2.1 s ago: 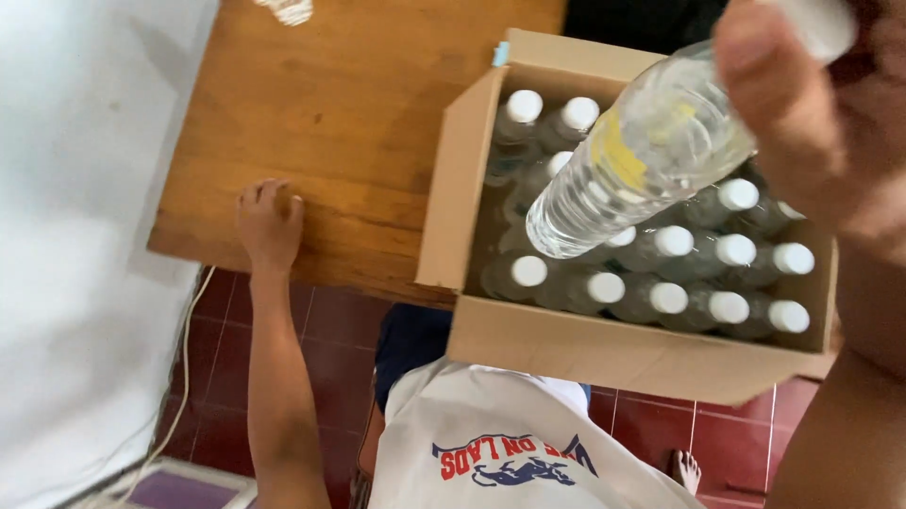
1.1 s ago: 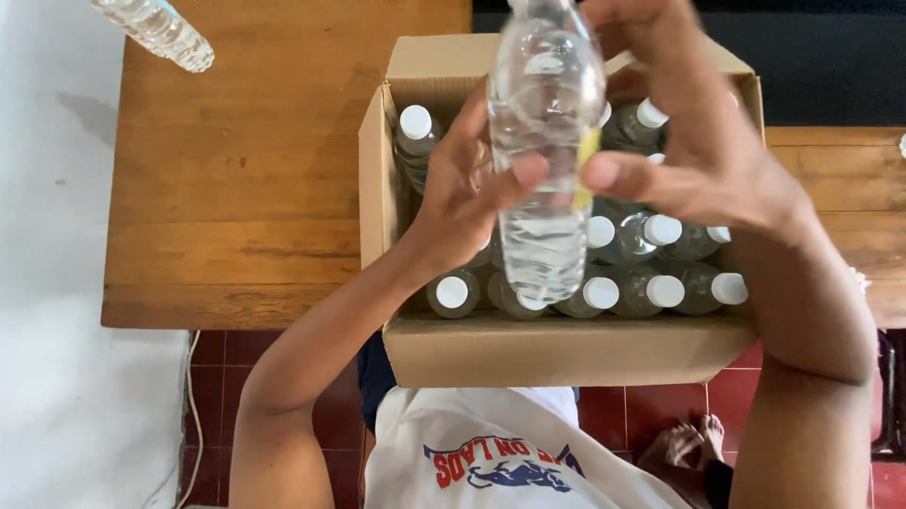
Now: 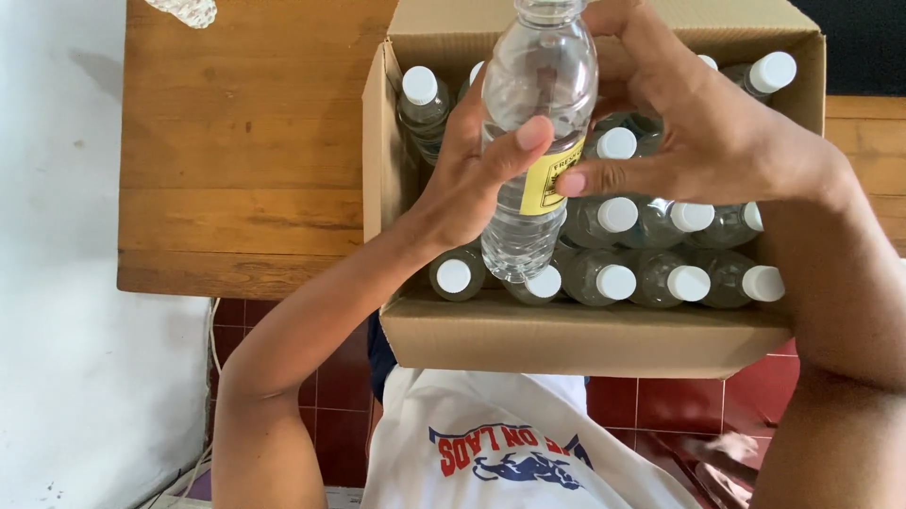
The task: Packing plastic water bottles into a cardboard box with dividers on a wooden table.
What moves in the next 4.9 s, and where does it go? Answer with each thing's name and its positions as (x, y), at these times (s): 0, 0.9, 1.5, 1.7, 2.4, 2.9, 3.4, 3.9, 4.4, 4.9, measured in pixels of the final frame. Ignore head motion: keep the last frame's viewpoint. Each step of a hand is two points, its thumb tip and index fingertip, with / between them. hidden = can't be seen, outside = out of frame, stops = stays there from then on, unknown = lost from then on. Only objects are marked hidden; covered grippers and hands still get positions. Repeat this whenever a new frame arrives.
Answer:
clear water bottle with yellow label: (535, 134) (550, 123) (525, 125) (480, 122) (495, 113) (504, 114) (506, 119) (500, 119) (496, 118) (493, 114)
left hand: (541, 127)/(559, 67) (534, 105)/(540, 11) (476, 77)/outside (373, 73)/(503, 41) (456, 121)/(492, 32) (514, 123)/(512, 46) (513, 131)/(492, 26) (503, 124)/(493, 33) (494, 126)/(489, 41) (494, 121)/(494, 40)
right hand: (564, 188)/(557, 50) (551, 175)/(559, 18) (557, 163)/(541, 33) (545, 152)/(531, 67) (536, 124)/(477, 90) (563, 127)/(495, 115) (568, 136)/(491, 126) (558, 142)/(490, 126) (551, 145)/(480, 117) (549, 145)/(478, 112)

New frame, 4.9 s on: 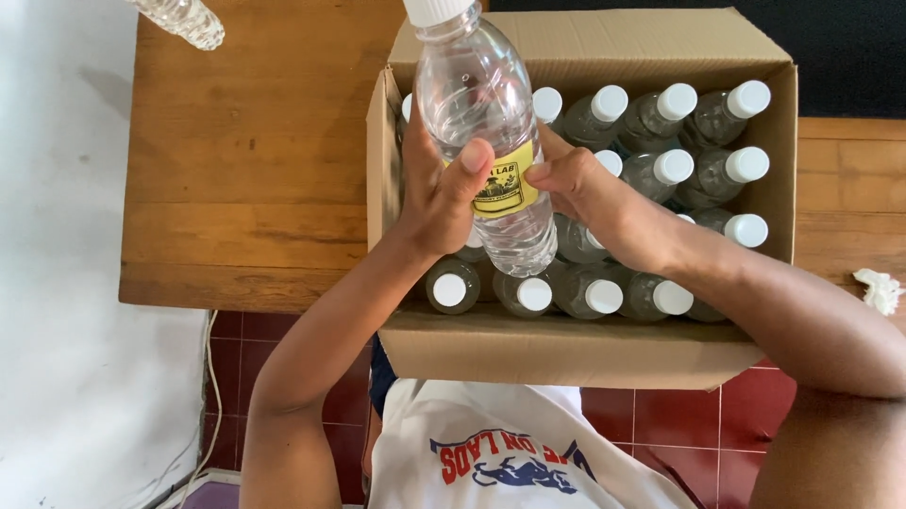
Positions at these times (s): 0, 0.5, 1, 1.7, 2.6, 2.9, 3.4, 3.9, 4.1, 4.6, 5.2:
clear water bottle with yellow label: (484, 139) (490, 139) (489, 140) (502, 157) (548, 254) (550, 254) (561, 255) (441, 210) (391, 159) (428, 169) (421, 186)
left hand: (484, 147)/(485, 72) (488, 147)/(482, 60) (483, 143)/(483, 64) (494, 157)/(512, 76) (586, 303)/(594, 215) (591, 304)/(576, 223) (601, 315)/(587, 209) (486, 290)/(414, 129) (454, 195)/(351, 84) (485, 194)/(412, 124) (462, 208)/(413, 142)
right hand: (537, 168)/(471, 136) (544, 164)/(490, 163) (537, 158)/(477, 139) (583, 123)/(548, 106) (599, 217)/(655, 203) (604, 209)/(651, 204) (625, 227)/(657, 217) (614, 141)/(651, 185) (574, 151)/(634, 186) (585, 135)/(669, 183) (571, 133)/(639, 175)

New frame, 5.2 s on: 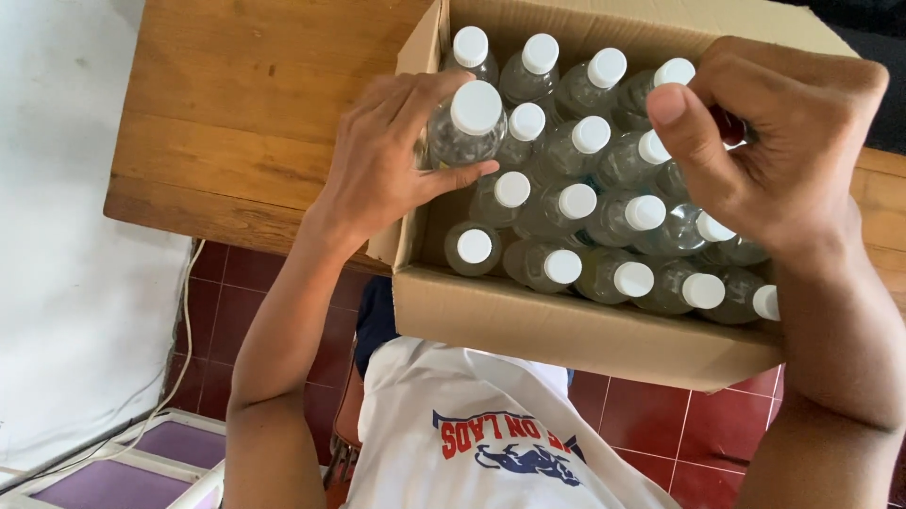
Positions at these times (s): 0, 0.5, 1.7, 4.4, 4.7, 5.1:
clear water bottle with yellow label: (464, 133) (455, 152) (466, 153) hidden hidden hidden
clear water bottle with blue label: hidden hidden hidden hidden outside (222, 45)
left hand: (501, 165)/(467, 80) (471, 184)/(448, 123) (448, 142)/(475, 77) (275, 152)/(250, 138) stops
right hand: (660, 84)/(715, 149) (644, 96)/(712, 160) (605, 117)/(669, 160) unknown

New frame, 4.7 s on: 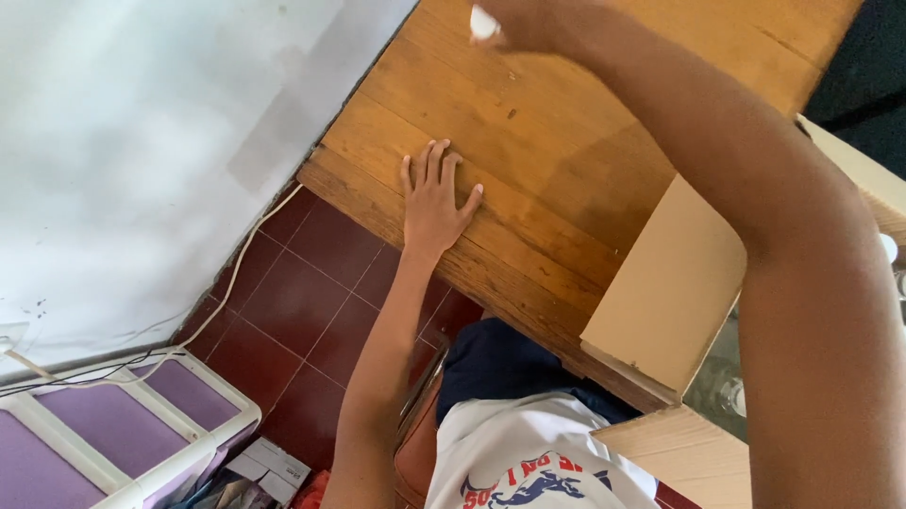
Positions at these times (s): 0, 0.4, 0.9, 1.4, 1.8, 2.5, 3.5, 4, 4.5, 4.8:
clear water bottle with blue label: (486, 28) (498, 82) (565, 233) outside outside outside outside outside outside outside
left hand: (480, 183)/(461, 163) (481, 179)/(463, 162) (479, 179)/(462, 158) (793, 178)/(784, 140) outside outside outside outside outside outside
right hand: (473, 44)/(491, 20) (473, 149)/(452, 126) (556, 177)/(576, 150) outside outside outside outside outside outside outside

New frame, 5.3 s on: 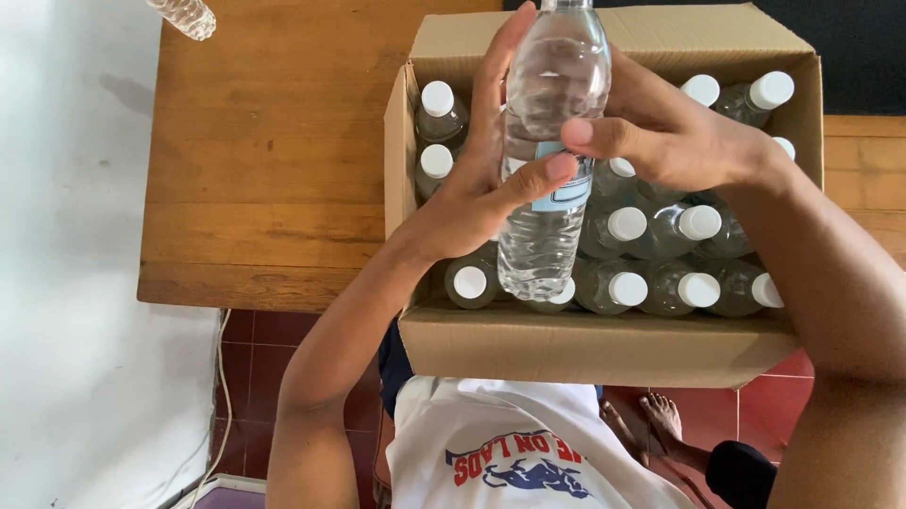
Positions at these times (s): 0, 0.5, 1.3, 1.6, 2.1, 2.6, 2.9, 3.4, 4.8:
clear water bottle with blue label: (552, 153) (556, 153) (555, 148) (545, 149) (528, 156) (531, 153) (532, 155) (528, 168) (551, 251)
left hand: (569, 158)/(523, 9) (541, 163)/(526, 12) (539, 177)/(531, 23) (556, 209)/(497, 8) (512, 160)/(509, 40) (519, 161)/(507, 43) (521, 159)/(508, 44) (505, 161)/(515, 58) (577, 289)/(621, 211)
right hand: (566, 130)/(517, 85) (576, 121)/(555, 129) (572, 141)/(535, 107) (566, 188)/(526, 117) (567, 186)/(554, 144) (580, 181)/(511, 90) (576, 189)/(509, 72) (609, 135)/(528, 32) (680, 166)/(678, 169)

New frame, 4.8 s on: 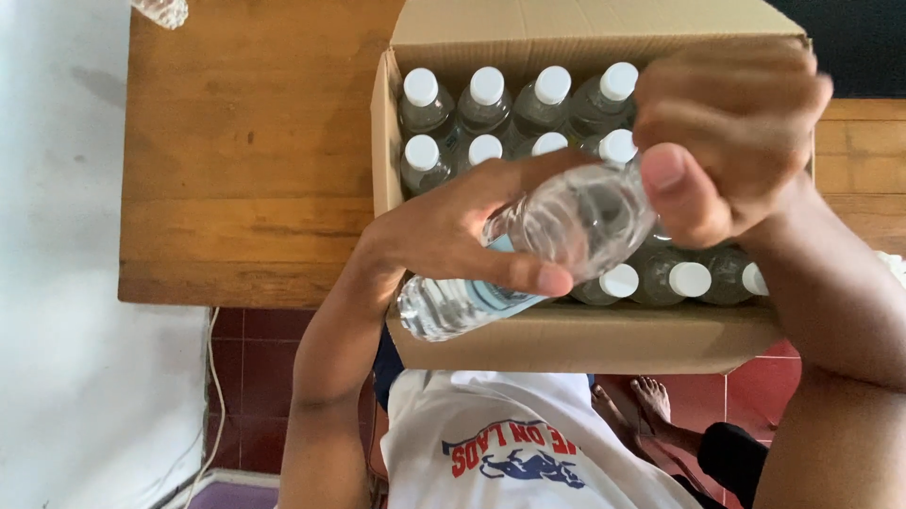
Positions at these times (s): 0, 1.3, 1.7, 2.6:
clear water bottle with blue label: (538, 247) (447, 176) (422, 197) (434, 214)
left hand: (564, 287)/(609, 205) (515, 207)/(409, 103) (485, 234)/(420, 133) (476, 243)/(377, 115)
right hand: (668, 159)/(666, 159) (395, 172)/(423, 118) (376, 178)/(414, 139) (437, 225)/(429, 177)

